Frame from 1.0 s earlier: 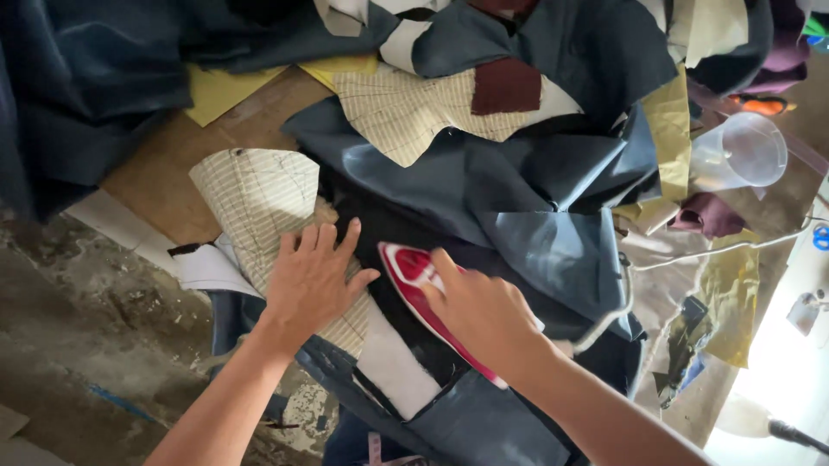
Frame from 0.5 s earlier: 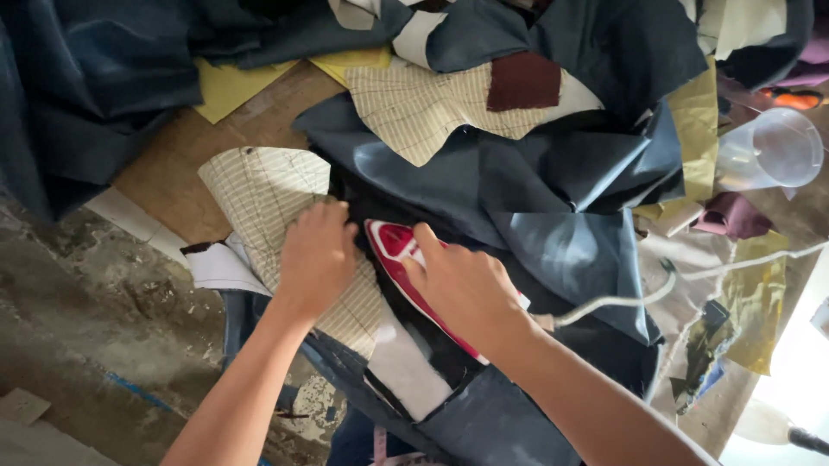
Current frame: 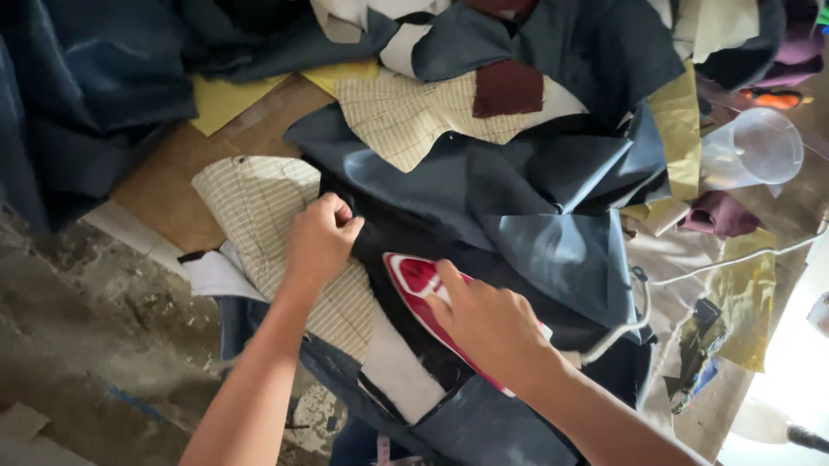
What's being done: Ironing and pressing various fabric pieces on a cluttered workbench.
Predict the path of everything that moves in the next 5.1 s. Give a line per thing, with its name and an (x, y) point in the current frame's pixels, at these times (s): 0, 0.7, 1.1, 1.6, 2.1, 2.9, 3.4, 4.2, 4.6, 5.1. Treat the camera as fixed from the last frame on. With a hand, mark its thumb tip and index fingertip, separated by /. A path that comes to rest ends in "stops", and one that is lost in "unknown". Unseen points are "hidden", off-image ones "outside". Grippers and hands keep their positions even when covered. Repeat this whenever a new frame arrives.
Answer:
red and white iron: (448, 317) (463, 325) (458, 317) (411, 269) (405, 254) (401, 247) (388, 261) (488, 327) (437, 294) (417, 283)
left hand: (362, 223)/(346, 226) (366, 221)/(358, 204) (365, 224)/(350, 201) (352, 209)/(324, 182) (346, 188)/(317, 162) (366, 271)/(353, 241) (307, 292)/(292, 256) (413, 253)/(377, 209) (340, 265)/(307, 226) (331, 293)/(323, 259)
right hand: (432, 301)/(444, 274) (455, 315)/(470, 294) (450, 311)/(464, 283) (394, 260)/(408, 230) (384, 244)/(397, 216) (384, 223)/(403, 207) (375, 230)/(389, 211) (473, 309)/(483, 283) (423, 273)/(437, 251) (400, 254)/(416, 239)

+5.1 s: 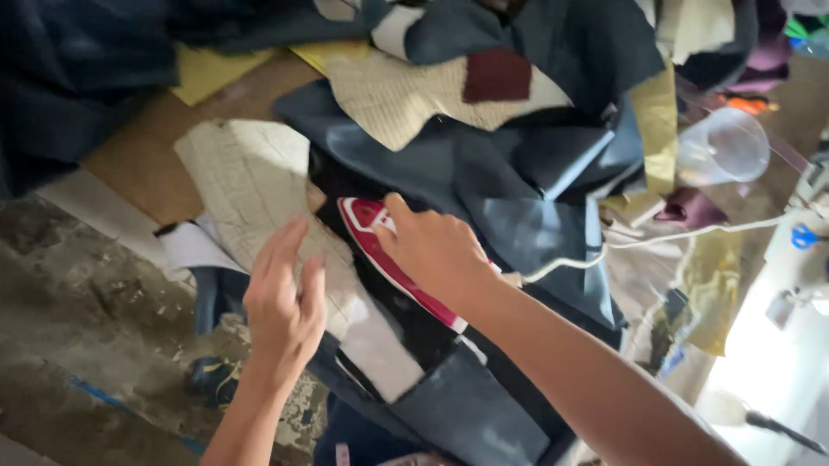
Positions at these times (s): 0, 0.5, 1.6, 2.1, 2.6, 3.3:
red and white iron: (399, 259) (525, 365) (524, 353) (637, 426) (787, 281) (728, 265)
dark jacket piece with blue lining and beige interfacing: (412, 227) (412, 227) (412, 227) (412, 227) (412, 227) (433, 244)
left hand: (312, 259)/(304, 226) (410, 256)/(385, 219) (468, 261)/(443, 223) (501, 307)/(482, 250) (539, 395)/(540, 341) (597, 276)/(598, 278)
right hand: (383, 229)/(400, 216) (515, 348)/(528, 324) (516, 342)/(521, 299) (662, 414)/(625, 367) (780, 301)/(792, 312) (682, 358)/(714, 364)

